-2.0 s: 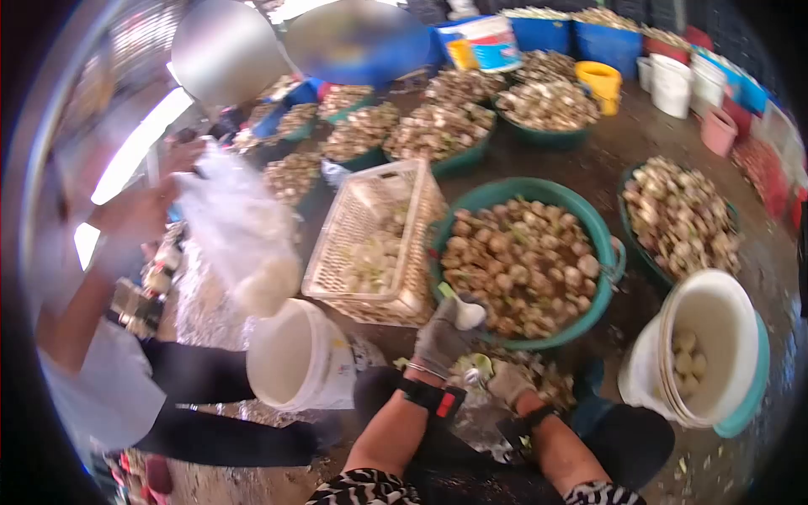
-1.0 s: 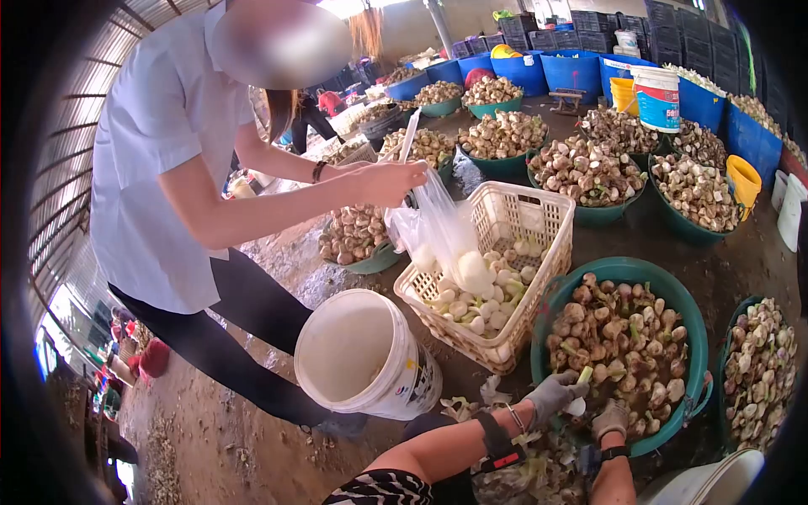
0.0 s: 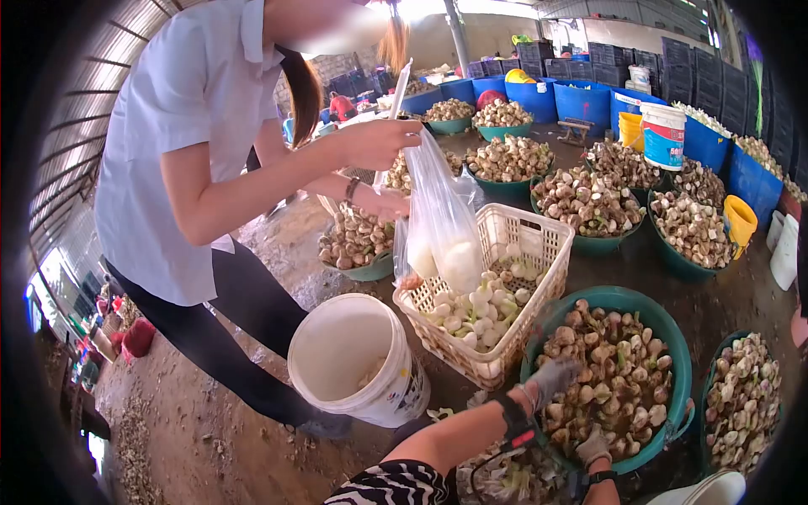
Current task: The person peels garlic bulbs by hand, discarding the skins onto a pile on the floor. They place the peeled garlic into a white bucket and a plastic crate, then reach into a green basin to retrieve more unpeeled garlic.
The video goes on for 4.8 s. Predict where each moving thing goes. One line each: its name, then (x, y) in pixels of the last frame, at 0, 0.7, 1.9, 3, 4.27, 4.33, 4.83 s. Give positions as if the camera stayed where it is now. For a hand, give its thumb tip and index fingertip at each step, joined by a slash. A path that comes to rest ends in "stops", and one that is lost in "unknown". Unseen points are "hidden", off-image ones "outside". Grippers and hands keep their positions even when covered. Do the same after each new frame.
garlic bulb: hidden (588, 437) (551, 464) (540, 449) hidden hidden hidden
left hand: (576, 366)/(577, 365) (579, 454)/(582, 419) (553, 455)/(556, 461) (533, 428)/(548, 433) (581, 421)/(581, 397) (580, 428)/(580, 408) (591, 436)/(590, 430)
right hand: (583, 447)/(593, 432) (581, 449)/(584, 442) (562, 470)/(557, 462) (526, 485)/(537, 469) (632, 417)/(625, 421) (625, 423)/(619, 427) (613, 396)/(622, 390)

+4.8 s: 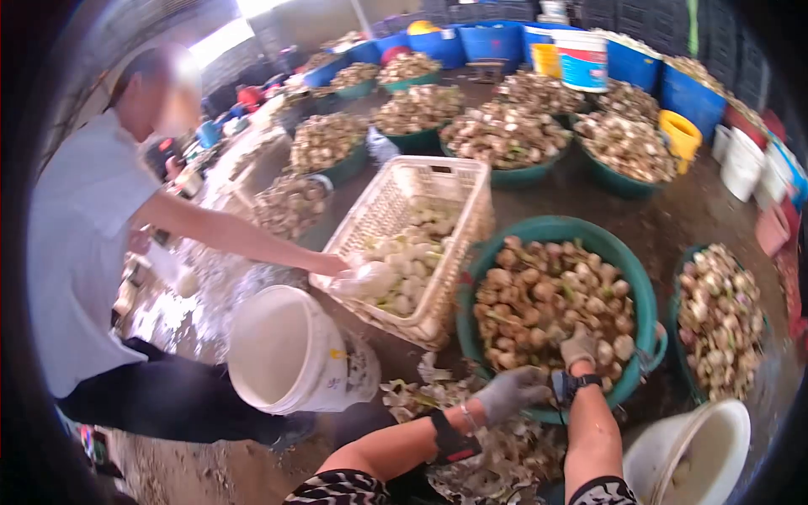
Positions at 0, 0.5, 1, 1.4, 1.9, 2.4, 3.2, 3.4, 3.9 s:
garlic bulb: hidden hidden hidden hidden hidden hidden hidden (528, 336) (514, 404)
small green-handled knife: hidden hidden (541, 438) (535, 442) (543, 461) (550, 412) (553, 351) (553, 339) (539, 406)
left hand: (545, 391)/(543, 382) (544, 387)/(537, 353) (506, 449)/(505, 410) (504, 460)/(505, 428) (508, 427)/(514, 418) (492, 414)/(511, 414) (492, 315)/(499, 315) (520, 348)/(515, 324) (516, 422)/(518, 394)
right hand: (567, 335)/(576, 326) (569, 376)/(572, 365) (530, 431)/(521, 426) (521, 445)/(515, 438) (512, 463)/(519, 445) (514, 454)/(520, 442) (550, 339)/(547, 340) (546, 336)/(544, 337) (524, 407)/(522, 403)

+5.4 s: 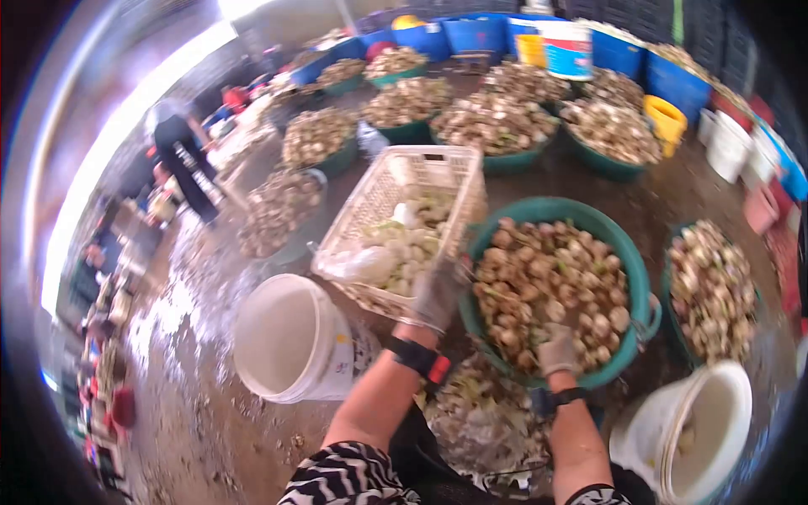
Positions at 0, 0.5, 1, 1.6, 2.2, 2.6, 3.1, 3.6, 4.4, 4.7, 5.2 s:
garlic bulb: hidden (547, 337) (519, 367) (501, 395) (493, 356) (433, 216) hidden hidden hidden hidden hidden
garlic bulb: hidden hidden hidden hidden hidden hidden (520, 329) (516, 377) (511, 387) (508, 381) (436, 222)
left hand: (443, 256)/(452, 261) (537, 350)/(536, 312) (520, 393)/(514, 366) (499, 387)/(496, 375) (478, 339)/(493, 337) (438, 262)/(450, 266) (529, 327)/(525, 320) (522, 399)/(521, 365) (517, 394)/(513, 375) (503, 364)/(511, 362) (452, 251)/(468, 256)
right hand: (543, 340)/(547, 326) (554, 344)/(559, 330) (531, 380)/(531, 367) (503, 420)/(510, 401) (507, 413)/(512, 394) (554, 332)/(556, 324) (535, 337)/(534, 331) (527, 381)/(524, 374) (505, 402)/(505, 389) (531, 392)/(530, 379) (573, 361)/(577, 346)

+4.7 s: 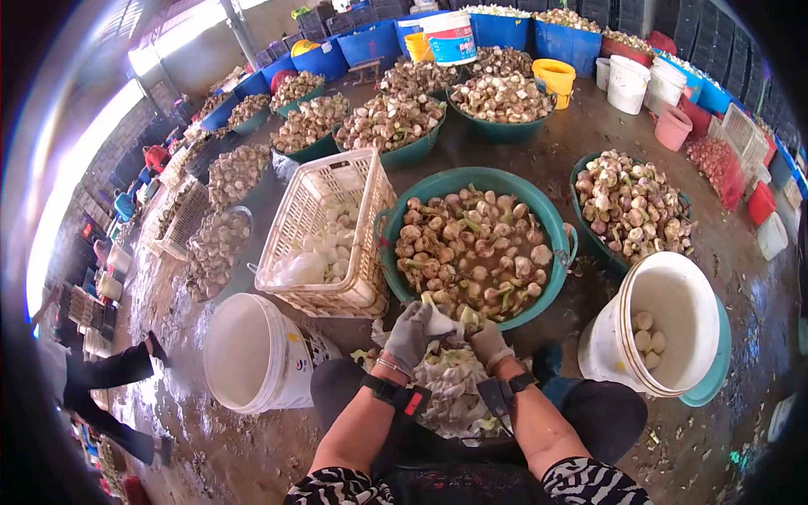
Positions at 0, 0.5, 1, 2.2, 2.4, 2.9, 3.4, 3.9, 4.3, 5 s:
garlic bulb: (439, 323) (342, 210) hidden hidden hidden hidden hidden hidden hidden hidden
garlic bulb: hidden hidden (462, 302) (458, 325) (461, 328) (354, 213) hidden hidden hidden hidden
large garlic bulb: hidden hidden hidden hidden hidden hidden (500, 264) (466, 311) (457, 327) (471, 329)
small green-handled knife: hidden hidden (487, 298) (485, 336) hidden hidden hidden (494, 306) hidden hidden
left hand: (425, 305)/(434, 303) (361, 230)/(376, 231) (471, 316)/(464, 288) (456, 311)/(464, 307) (451, 310)/(463, 309) (348, 221)/(369, 220) (468, 266)/(472, 272) (472, 330)/(468, 293) (454, 323)/(457, 307) (482, 332)/(463, 319)
right hand: (467, 329)/(462, 319) (505, 299)/(505, 287) (479, 292)/(474, 293) (469, 337)/(465, 335) (473, 330)/(473, 326) (462, 297)/(465, 288) (505, 274)/(510, 256) (482, 302)/(478, 300) (481, 333)/(474, 322) (473, 348)/(470, 333)

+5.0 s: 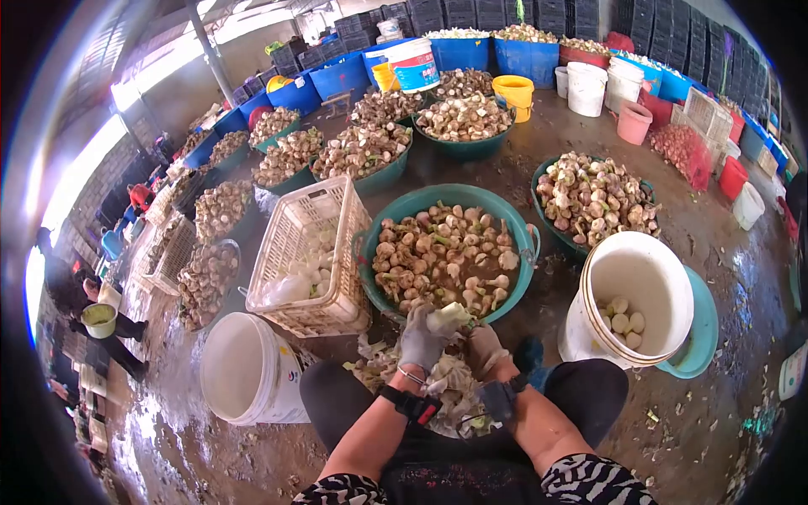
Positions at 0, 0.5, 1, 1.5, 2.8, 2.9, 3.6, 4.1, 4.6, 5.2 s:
large garlic bulb: (442, 322) (435, 330) (443, 340) (404, 314) (429, 315) (429, 319) (455, 295) hidden hidden hidden
large garlic bulb: (508, 260) (508, 260) (508, 260) (508, 260) (508, 260) (508, 260) (508, 260) (501, 239) (479, 263) (445, 299)
left hand: (450, 321)/(433, 311) (438, 325)/(430, 313) (429, 320)/(431, 318) (383, 302)/(404, 297) (424, 315)/(420, 301) (424, 316)/(423, 303) (435, 295)/(438, 287) (421, 275)/(427, 278) (429, 280)/(431, 284) (429, 299)/(423, 283)
right hand: (447, 341)/(443, 328) (446, 352)/(442, 337) (462, 337)/(461, 335) (439, 326)/(442, 317) (444, 328)/(447, 320) (446, 328)/(448, 320) (474, 287)/(454, 286) (495, 248)/(502, 234) (499, 288)/(501, 288) (457, 298)/(448, 285)

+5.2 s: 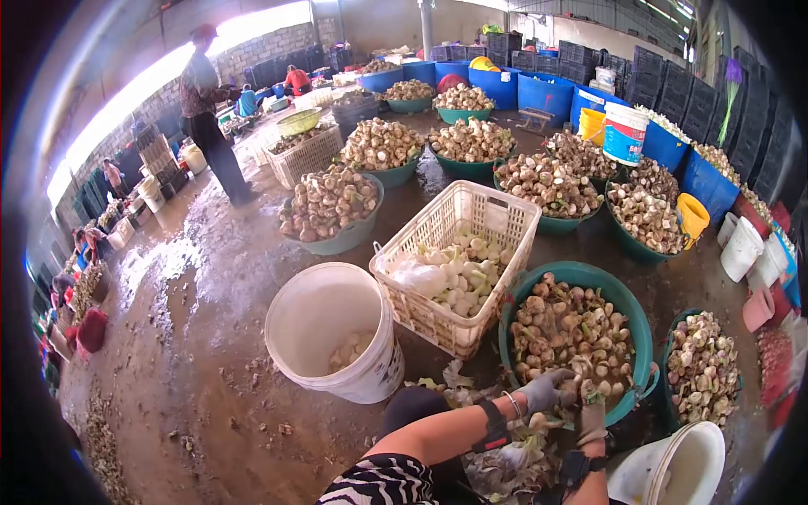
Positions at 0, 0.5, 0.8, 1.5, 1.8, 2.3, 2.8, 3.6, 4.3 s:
large garlic bulb: (568, 393) (564, 399) (564, 391) (564, 406) (552, 413) (551, 420) (558, 425) (560, 418) (540, 408)
small green-handled knife: hidden (585, 401) (585, 408) (582, 427) (576, 435) (568, 429) (578, 437) (576, 437) (561, 438)
left hand: (575, 398)/(572, 376) (565, 419)/(579, 381) (571, 409)/(574, 381) (572, 425)/(571, 392) (560, 410)/(561, 400) (561, 404)/(565, 409) (561, 420)/(565, 409) (559, 411)/(560, 411) (536, 386)/(558, 395)
right hand: (580, 400)/(580, 384) (577, 410)/(578, 392) (575, 409)/(574, 396) (573, 424)/(575, 416) (566, 435)/(565, 427) (560, 435)/(560, 424) (572, 435)/(571, 423) (574, 429)/(575, 427) (555, 435)/(559, 422)

